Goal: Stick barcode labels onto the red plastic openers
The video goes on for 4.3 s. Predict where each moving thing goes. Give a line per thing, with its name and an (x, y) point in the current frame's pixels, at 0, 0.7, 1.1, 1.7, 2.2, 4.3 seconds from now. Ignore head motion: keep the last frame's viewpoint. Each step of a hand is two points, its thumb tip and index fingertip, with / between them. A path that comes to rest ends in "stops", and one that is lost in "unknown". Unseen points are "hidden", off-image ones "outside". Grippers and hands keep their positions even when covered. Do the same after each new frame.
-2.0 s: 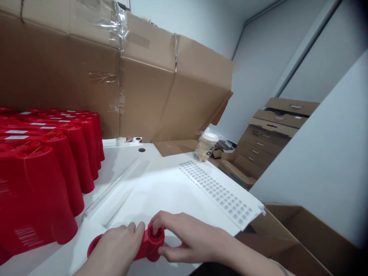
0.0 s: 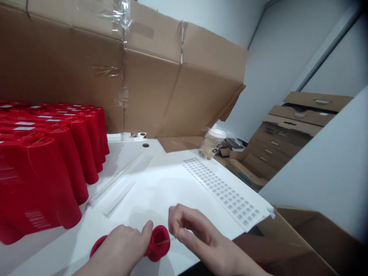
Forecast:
stack of red plastic openers: (135, 247) (131, 233) (140, 229) (136, 228) (129, 227) (143, 200)
thin rubber band: (165, 241) hidden hidden (191, 178) stops
left hand: (130, 252)/(147, 231) (123, 244)/(138, 230) (131, 239)/(148, 217) (124, 242)/(138, 206) (122, 231)/(118, 212) unknown

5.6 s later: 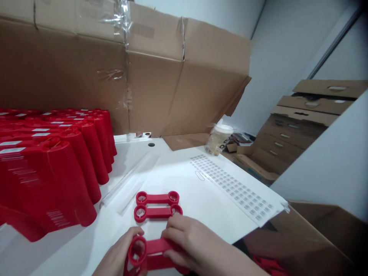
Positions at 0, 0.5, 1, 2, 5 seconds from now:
stack of red plastic openers: (157, 199) (157, 199) (156, 201) (159, 186) (161, 201)
stack of red plastic openers: (157, 246) (151, 236) (158, 232) stops
stack of red plastic openers: (159, 263) (161, 261) (161, 261) (161, 261) (162, 253)
right hand: (166, 253)/(169, 252) (154, 244)/(158, 244) (162, 215)/(162, 217) (160, 213)/(158, 214) (190, 250)/(206, 253)

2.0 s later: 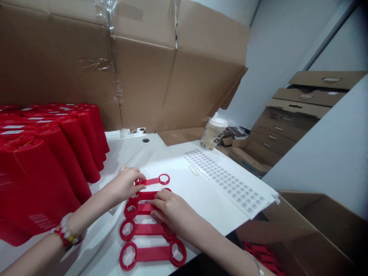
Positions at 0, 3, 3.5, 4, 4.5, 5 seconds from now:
stack of red plastic openers: (152, 182) (151, 197) stops
stack of red plastic openers: (153, 254) (150, 250) (155, 250) (161, 251) (166, 251) (166, 251)
white barcode label sheet: (119, 182) (119, 182) (120, 182) (126, 174) (189, 174) (243, 175)
right hand: (151, 208)/(150, 209) (180, 245)/(196, 247) unknown

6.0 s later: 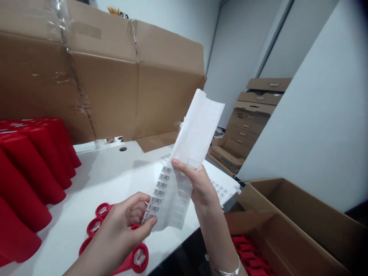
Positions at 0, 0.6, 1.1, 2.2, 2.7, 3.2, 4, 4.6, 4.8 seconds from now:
stack of red plastic openers: (109, 209) (123, 204) (122, 203) (116, 183) (104, 191) (108, 195) (129, 162) (129, 164) (127, 167)
white barcode label sheet: (184, 161) (190, 148) (174, 155) (160, 162) (132, 189) (127, 193) (157, 169) (155, 171) (153, 171)
left hand: (160, 215)/(158, 210) (123, 206)/(123, 201) (122, 207)/(123, 201) (124, 189)/(122, 191) (120, 187)/(115, 204) (125, 191)/(115, 193) (131, 188)/(133, 183) (116, 169)/(112, 159) (117, 166)/(113, 160)
right hand: (170, 158)/(171, 156) (173, 158)/(174, 155) (161, 164)/(162, 161) (151, 167)/(155, 168) (129, 194)/(130, 177) (127, 180)/(132, 187) (155, 160)/(153, 162) (153, 158)/(151, 160) (151, 160)/(149, 165)

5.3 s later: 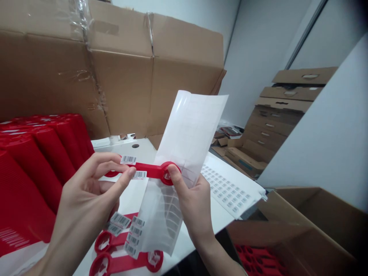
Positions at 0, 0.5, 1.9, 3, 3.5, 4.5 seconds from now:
stack of red plastic openers: (144, 170) (141, 171) (149, 164) (148, 170) (151, 173) (148, 172)
white barcode label sheet: (175, 172) (174, 173) (180, 167) (185, 169) (180, 180) (175, 183)
small barcode label: (140, 175) (139, 173) (148, 165) (149, 171) (156, 172) (155, 171)
small barcode label: (129, 159) (127, 154) (81, 121) hidden (122, 139) (129, 149)
left hand: (137, 167)/(123, 160) (137, 167)/(121, 155) (114, 157)/(81, 125) (121, 153)/(122, 154) (111, 160)/(118, 142) (117, 164)/(127, 152)
right hand: (169, 163)/(166, 167) (167, 164)/(166, 169) (172, 158)/(173, 161) (176, 157)/(176, 161) (181, 153)/(176, 157) (173, 155)/(163, 161)

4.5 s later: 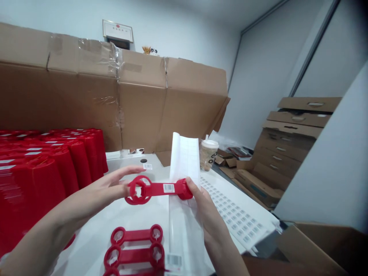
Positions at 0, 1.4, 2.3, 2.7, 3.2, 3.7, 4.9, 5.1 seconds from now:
stack of red plastic openers: (162, 189) (152, 189) (160, 186) (164, 186) (152, 199) (150, 204) (167, 193) (162, 200)
white barcode label sheet: (185, 201) (185, 191) (189, 191) (192, 193) (180, 200) (174, 206) (184, 201) (183, 200)
small barcode label: (168, 188) (153, 190) (163, 185) (168, 186) (155, 209) (154, 238) (201, 236) (198, 241)
small barcode label: (148, 166) hidden hidden (146, 166) (140, 169) (138, 170) (140, 183) (145, 187)
left hand: (140, 179)/(144, 169) (153, 182)/(134, 162) (142, 173)/(146, 177) (140, 173)/(145, 168) (137, 178)/(141, 170) (134, 180)/(138, 171) (130, 179)/(124, 173) unknown
right hand: (184, 176)/(174, 180) (178, 185)/(178, 184) (187, 177)/(184, 179) (192, 178)/(186, 179) (177, 186)/(172, 183) (173, 209)/(161, 193) (189, 188)/(181, 181) (186, 193)/(179, 187)

